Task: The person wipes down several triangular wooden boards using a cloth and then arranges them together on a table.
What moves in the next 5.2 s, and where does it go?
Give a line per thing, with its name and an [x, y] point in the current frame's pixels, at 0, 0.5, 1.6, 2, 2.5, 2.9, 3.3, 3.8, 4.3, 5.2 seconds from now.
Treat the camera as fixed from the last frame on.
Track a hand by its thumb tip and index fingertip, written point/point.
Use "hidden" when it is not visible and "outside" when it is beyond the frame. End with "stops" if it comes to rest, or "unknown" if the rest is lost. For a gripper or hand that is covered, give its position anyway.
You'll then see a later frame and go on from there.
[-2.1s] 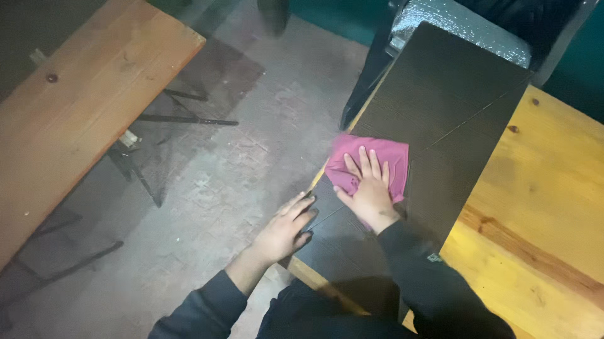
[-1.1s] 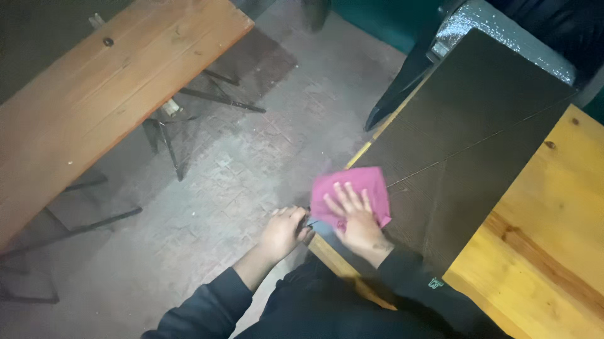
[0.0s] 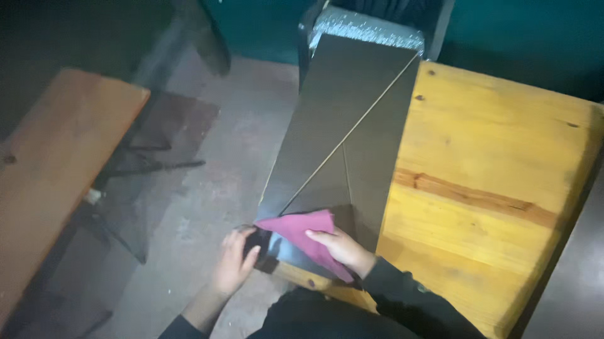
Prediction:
pink cloth: [308, 237] [424, 269] outside outside stops
dark brown triangular board: [338, 99] [338, 99] [338, 99] [338, 99] [338, 99] [338, 99] [338, 99] [341, 97] [341, 101] [341, 115]
left hand: [259, 246]/[256, 231] [397, 252]/[402, 238] [517, 310]/[518, 304] [513, 309]/[514, 306] [484, 292]/[486, 288] [411, 264]/[415, 258] [318, 217]/[322, 210] [276, 155]/[276, 151] [283, 150]/[282, 151] [307, 143]/[299, 152]
right hand: [306, 233]/[298, 222] [484, 265]/[456, 257] outside outside outside [603, 288]/[596, 277] [420, 217]/[411, 213] [330, 177]/[327, 172] [330, 173]/[326, 169] [334, 180]/[337, 174]

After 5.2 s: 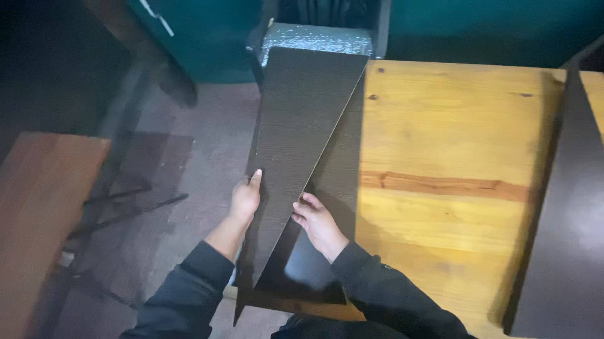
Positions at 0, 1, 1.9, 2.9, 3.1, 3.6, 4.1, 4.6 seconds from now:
dark brown triangular board: [294, 132] [485, 138] [507, 150] [524, 144] [534, 145] [540, 134] [541, 135] [545, 134]
left hand: [260, 169]/[257, 179] [441, 183]/[431, 190] [461, 191]/[452, 203] [495, 191]/[466, 199] [521, 199]/[482, 200] [520, 201]/[478, 186] [519, 197]/[488, 147] [516, 201]/[489, 151]
right hand: [292, 203]/[298, 194] [489, 223]/[484, 210] [518, 226]/[515, 218] [531, 229]/[532, 218] [533, 229]/[534, 219] [533, 245]/[538, 224] [526, 275]/[527, 229] [524, 277]/[527, 233]

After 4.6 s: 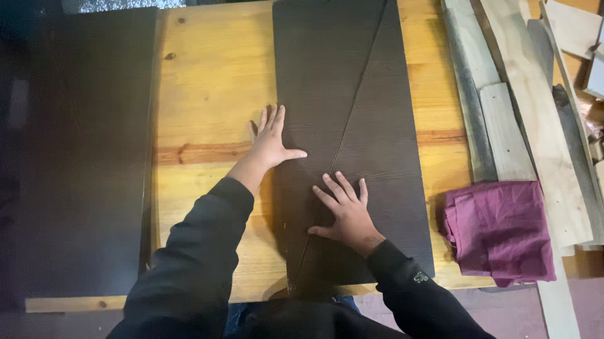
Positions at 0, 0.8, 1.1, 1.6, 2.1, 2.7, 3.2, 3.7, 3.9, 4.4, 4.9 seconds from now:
pink cloth: [498, 231] [498, 231] [498, 231] [498, 231] [498, 231] [490, 227] [473, 213] [441, 231] [345, 239] [156, 237] [153, 203]
dark brown triangular board: [318, 80] [314, 95] [315, 91] [313, 92] [316, 82] stops
left hand: [307, 156]/[282, 106] [308, 167]/[285, 130] [310, 171]/[283, 132] [312, 168]/[285, 130] [313, 169]/[290, 131] [354, 227]/[361, 198] [413, 271]/[423, 263] [384, 266]/[404, 238] [338, 294]/[346, 244] [124, 286]/[117, 236] [66, 271]/[75, 238]
right hand: [312, 232]/[313, 188] [341, 224]/[346, 191] [349, 230]/[361, 193] [349, 228]/[362, 193] [351, 228]/[364, 193] [457, 236]/[462, 225] [507, 239]/[529, 230] [462, 246]/[459, 235] [388, 252]/[371, 225] [163, 254]/[166, 228] [143, 216]/[144, 207]

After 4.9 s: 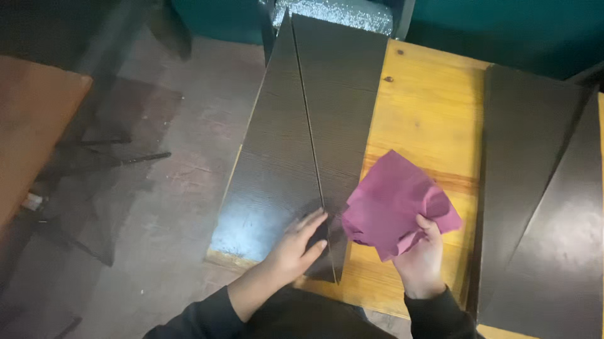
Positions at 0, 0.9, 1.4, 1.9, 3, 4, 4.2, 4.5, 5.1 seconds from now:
pink cloth: [398, 205] [345, 97] [348, 97] [361, 58] [355, 45] [331, 34] [328, 28] [329, 30] [352, 44]
left hand: [326, 242]/[329, 214] [326, 158]/[319, 134] [324, 159]/[318, 133] [333, 142]/[327, 117] [345, 112]/[345, 86] [344, 109]/[344, 89] [345, 110]/[344, 89] [344, 110]/[344, 87] [341, 115]/[342, 95]
right hand: [414, 217]/[412, 209] [329, 134]/[336, 99] [317, 110]/[336, 81] [329, 65]/[352, 43] [333, 59]/[340, 30] [307, 48]/[313, 22] [306, 43]/[308, 18] [310, 45]/[306, 19] [327, 58]/[330, 37]

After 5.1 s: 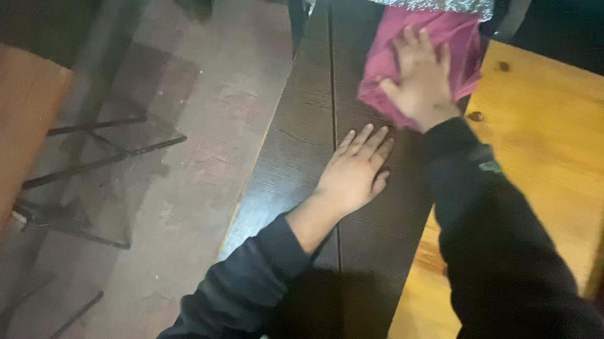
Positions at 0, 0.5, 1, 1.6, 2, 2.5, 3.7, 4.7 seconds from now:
pink cloth: [423, 64] [419, 102] [397, 115] [416, 131] [392, 149] [396, 164] [389, 208] [386, 276]
left hand: [386, 177]/[392, 144] [370, 209]/[380, 182] [368, 209]/[379, 181] [371, 226]/[378, 197] [372, 260]/[382, 229] [365, 273]/[377, 246] [341, 322]/[357, 299] outside
right hand: [374, 83]/[384, 45] [369, 116]/[391, 77] [361, 148]/[359, 102] [364, 133]/[396, 102] [356, 179]/[351, 133] [352, 181]/[360, 136] [342, 227]/[359, 186] [344, 297]/[349, 253]

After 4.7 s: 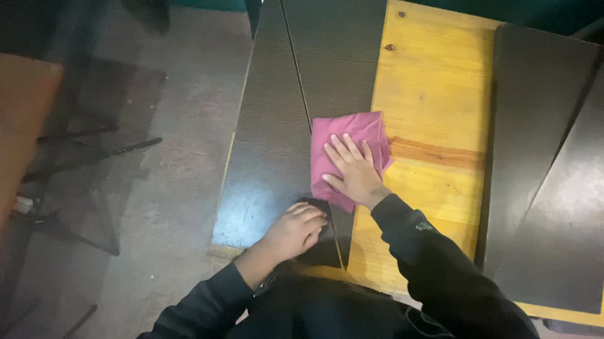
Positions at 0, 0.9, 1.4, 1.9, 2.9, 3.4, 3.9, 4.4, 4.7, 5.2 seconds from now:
pink cloth: [350, 158] [370, 230] [369, 201] [378, 242] [383, 250] [446, 260] outside outside outside outside
left hand: [320, 229]/[326, 223] [320, 224]/[330, 210] [320, 226]/[330, 212] [324, 232]/[334, 216] [340, 249]/[350, 222] [383, 245]/[390, 228] [487, 275]/[487, 271] [586, 317]/[588, 317] [559, 306]/[558, 306] [560, 298]/[556, 296]
right hand: [325, 182]/[322, 150] [357, 251]/[341, 237] [357, 218]/[345, 201] [368, 258]/[350, 250] [393, 261]/[390, 246] [455, 266]/[453, 248] outside outside outside outside

